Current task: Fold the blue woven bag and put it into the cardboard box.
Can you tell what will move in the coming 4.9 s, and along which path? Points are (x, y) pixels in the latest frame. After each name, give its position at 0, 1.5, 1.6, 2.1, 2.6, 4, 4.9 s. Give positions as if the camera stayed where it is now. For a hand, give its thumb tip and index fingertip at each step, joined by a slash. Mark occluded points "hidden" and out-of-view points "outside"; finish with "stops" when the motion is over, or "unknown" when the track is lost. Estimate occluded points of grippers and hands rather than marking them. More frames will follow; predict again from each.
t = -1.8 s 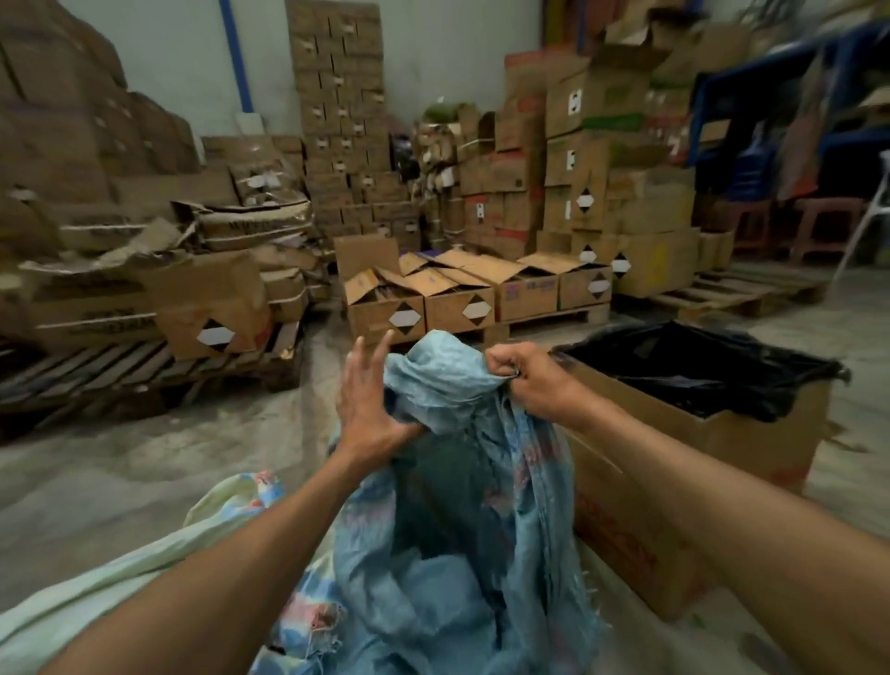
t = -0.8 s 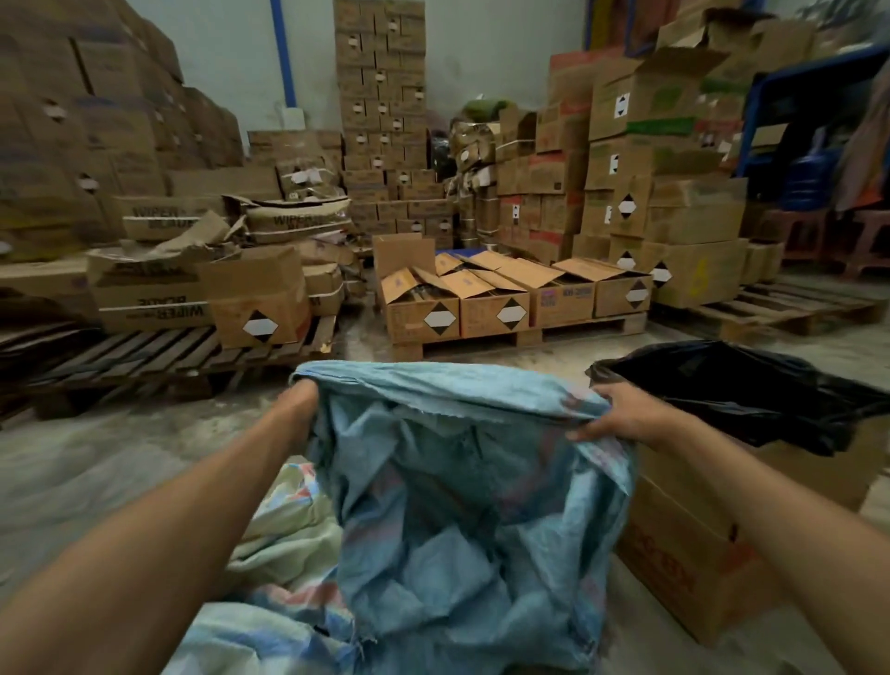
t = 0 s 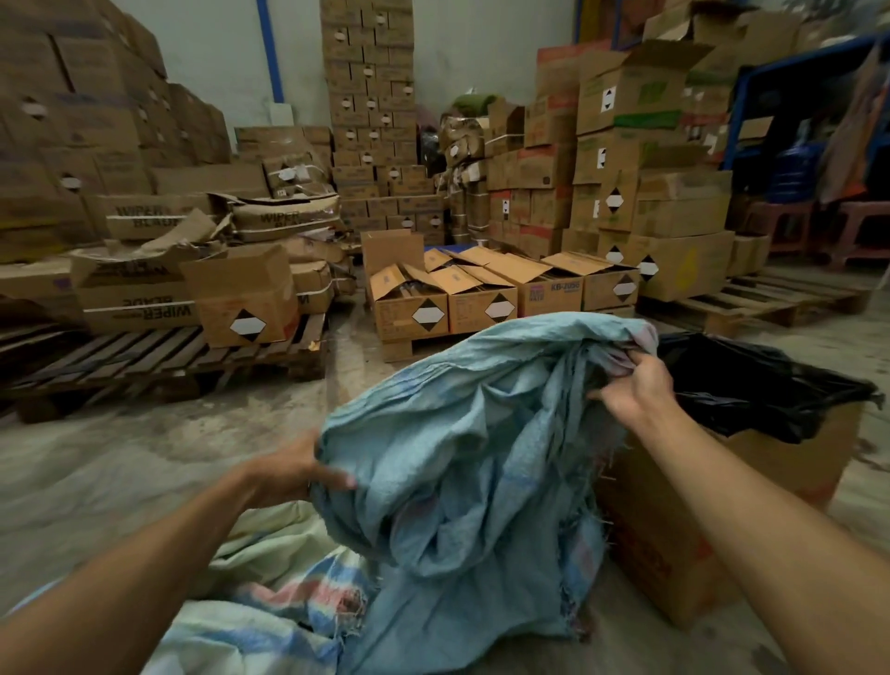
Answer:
blue woven bag: (480, 466) (476, 489) (479, 497) (450, 499) (478, 492) (466, 467) (438, 451)
left hand: (354, 491)/(361, 448) (303, 412)/(316, 379) (308, 414)/(318, 379) (490, 507)/(451, 374) (406, 418)/(409, 392) (437, 286)/(454, 295) (379, 326)/(408, 296)
right hand: (623, 345)/(601, 338) (578, 389)/(567, 367) (569, 398)/(559, 376) (499, 366)/(515, 380) (505, 375)/(509, 350) (438, 396)/(464, 345) (521, 412)/(506, 342)

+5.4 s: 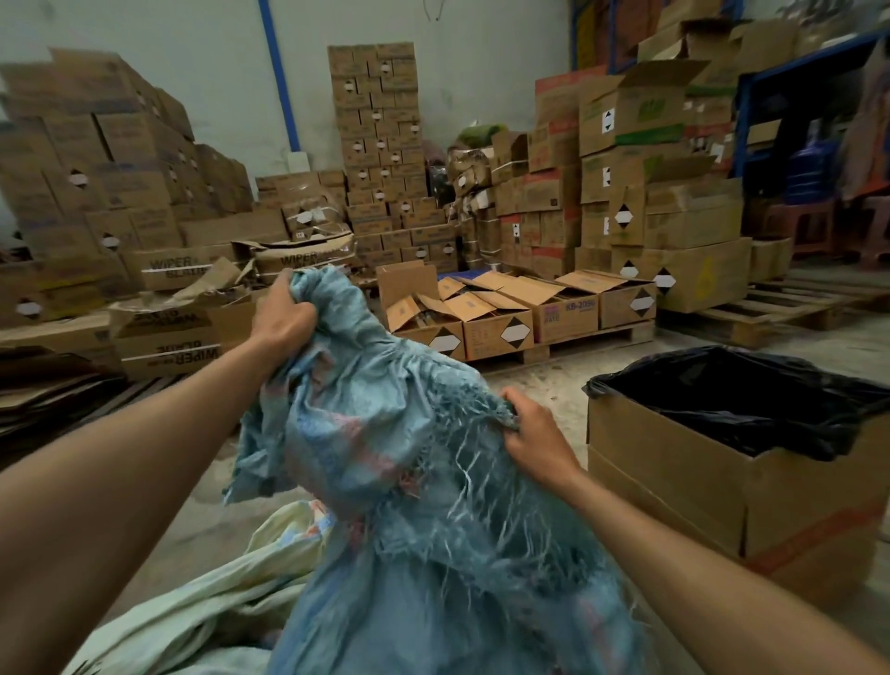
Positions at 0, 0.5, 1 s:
blue woven bag: (424, 487) (417, 486) (404, 483)
left hand: (307, 315)/(306, 279) (295, 308)/(281, 276) (327, 328)/(309, 306)
right hand: (493, 421)/(487, 415) (526, 464)/(524, 428) (432, 577)/(428, 561)

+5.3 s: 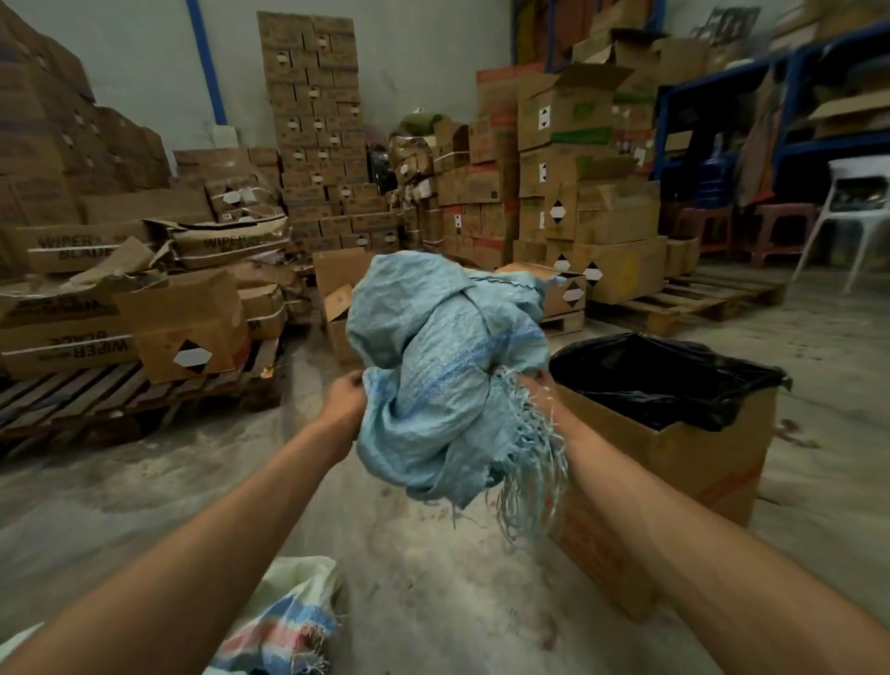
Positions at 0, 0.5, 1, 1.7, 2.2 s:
blue woven bag: (448, 376) (697, 226) (645, 339) (654, 374) (667, 384)
left hand: (390, 376)/(390, 382) (627, 368)/(604, 348) (651, 417)/(654, 407) (679, 429)/(669, 418) (672, 423)/(664, 420)
right hand: (512, 374)/(505, 369) (721, 247)/(752, 230) (645, 351)/(649, 315) (642, 398)/(651, 386) (642, 433)/(651, 416)

